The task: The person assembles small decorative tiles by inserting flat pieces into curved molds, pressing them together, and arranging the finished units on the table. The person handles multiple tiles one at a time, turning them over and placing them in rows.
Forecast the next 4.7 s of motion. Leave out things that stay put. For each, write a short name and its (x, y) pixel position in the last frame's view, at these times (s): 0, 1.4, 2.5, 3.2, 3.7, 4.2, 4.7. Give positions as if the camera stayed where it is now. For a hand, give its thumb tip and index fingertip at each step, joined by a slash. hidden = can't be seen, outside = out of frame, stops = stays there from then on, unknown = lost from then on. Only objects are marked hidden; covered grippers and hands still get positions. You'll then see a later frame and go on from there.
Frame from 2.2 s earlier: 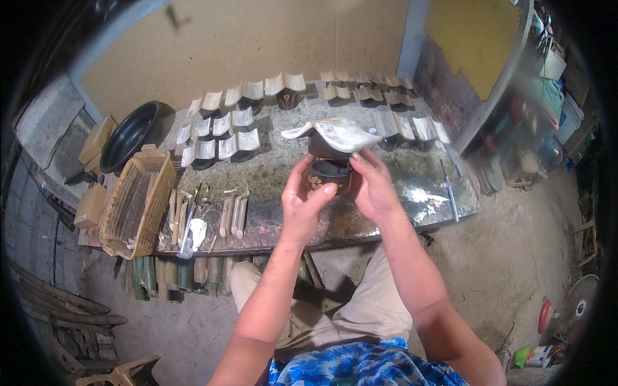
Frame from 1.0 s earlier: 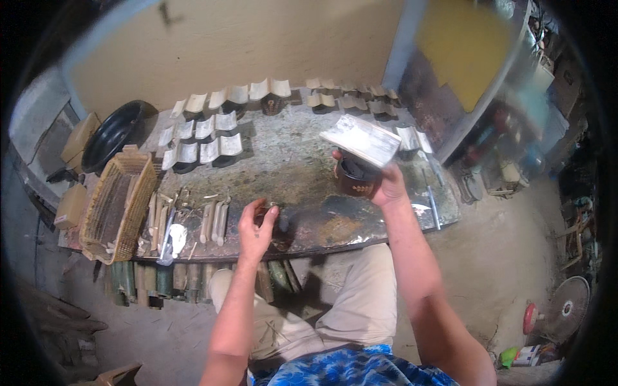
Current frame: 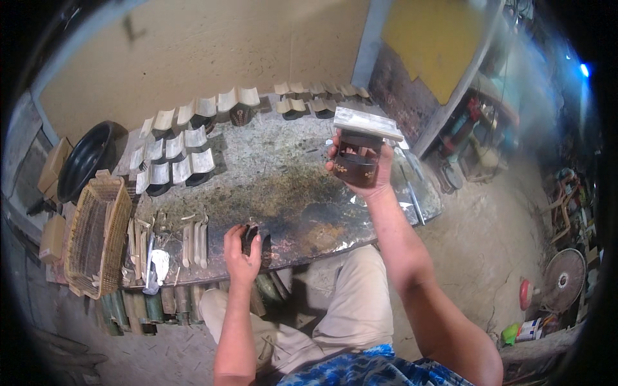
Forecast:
bamboo house ornament with floral base: (360, 147) (336, 135) (354, 126) (318, 142) (290, 159) (298, 181) (339, 210)
left hand: (256, 239)/(243, 228) (257, 240)/(247, 231) (257, 240)/(247, 232) (283, 207)/(261, 184) (303, 190)/(287, 164) (305, 221)/(292, 183) (335, 246)/(332, 210)
right hand: (389, 141)/(340, 129) (344, 131)/(335, 124) (379, 122)/(336, 117) (317, 143)/(325, 123) (309, 167)/(313, 152) (306, 201)/(315, 179) (346, 227)/(344, 212)

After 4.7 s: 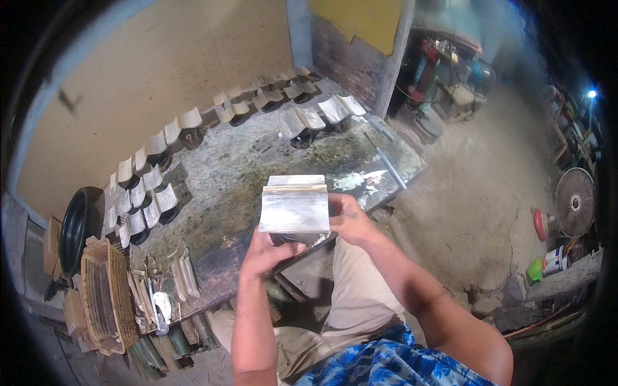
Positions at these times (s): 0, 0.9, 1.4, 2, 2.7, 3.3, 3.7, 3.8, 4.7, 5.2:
bamboo house ornament with floral base: (295, 209) (359, 144) (358, 138) (357, 140) (357, 140) (363, 137) (369, 130) stops
long metal carving knife: (386, 162) (386, 162) (386, 162) (386, 154) (386, 145) stops
left hand: (302, 246)/(291, 209) (261, 277)/(246, 251) (246, 277)/(235, 257) (238, 274)/(231, 262) (236, 276)/(230, 265) (237, 274)/(231, 264) (246, 271)/(240, 261) (246, 271)/(240, 261) (234, 270)/(223, 262) (237, 269)/(225, 262)
right hand: (310, 222)/(306, 206) (363, 162)/(363, 161) (363, 155)/(365, 155) (388, 164)/(391, 160) (374, 161)/(382, 148) (352, 156)/(367, 151) (367, 159)/(375, 149) (379, 164)/(387, 152) (196, 145)/(207, 129) (192, 139)/(198, 130)

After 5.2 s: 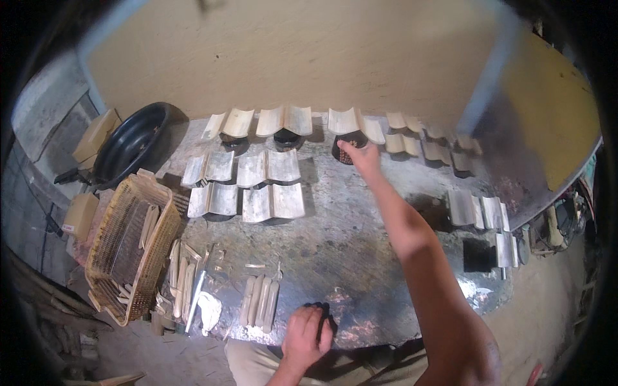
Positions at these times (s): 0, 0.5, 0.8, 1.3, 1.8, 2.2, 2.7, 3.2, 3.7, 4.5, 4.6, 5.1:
tall bamboo house ornament with carved base: (353, 132) (395, 155) (425, 171) (413, 204) (409, 215) (417, 226) stops
bamboo house ornament with pale roof: (285, 124) (285, 124) (285, 124) (285, 124) (285, 124) (285, 124) (294, 124) (304, 113) (370, 96) (465, 283) (463, 280) (468, 285)
left hand: (327, 323)/(320, 311) (322, 314)/(317, 303) (320, 312)/(315, 302) (320, 311)/(315, 301) (323, 314)/(317, 304) (325, 318)/(320, 309) (331, 325)/(326, 316) (330, 325)/(324, 315) (320, 316)/(318, 308) (286, 293)/(282, 284) (262, 271)/(258, 261) (173, 137)/(174, 132)
right hand: (341, 142)/(350, 134) (386, 158)/(386, 161) (453, 167)/(418, 162) (397, 233)/(406, 210) (401, 251)/(411, 234) (369, 194)/(365, 177) (296, 150)/(306, 142) (300, 132)/(310, 121) (372, 125)/(379, 101) (445, 299)/(457, 281) (444, 296)/(454, 279) (400, 353)/(406, 346)

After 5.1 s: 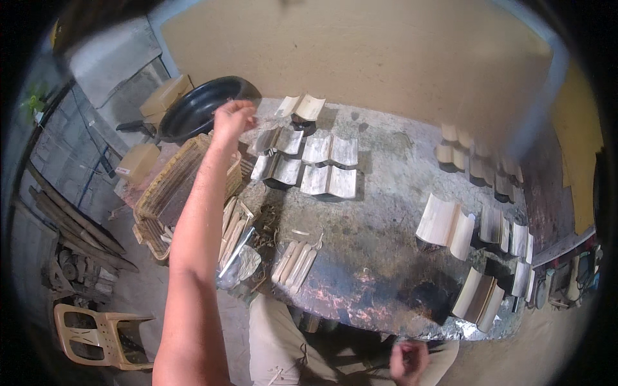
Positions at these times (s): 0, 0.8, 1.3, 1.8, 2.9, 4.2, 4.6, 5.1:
bamboo house ornament with slatted base: (300, 110) (300, 110) (303, 113) (390, 81) (401, 288) (427, 282) stops
left hand: (253, 108)/(253, 105) (339, 306)/(336, 296) (336, 297)/(336, 288) (329, 294)/(328, 287) (336, 296)/(335, 292) (314, 231)/(315, 226) (283, 200)/(285, 201) (274, 177)/(273, 182)
right hand: (401, 349)/(409, 343) (335, 128)/(338, 117) (320, 125)/(322, 121) (407, 97)/(411, 97) (407, 298)/(412, 286) (417, 331)/(418, 323) (380, 345)/(380, 339) (365, 358)/(365, 353)

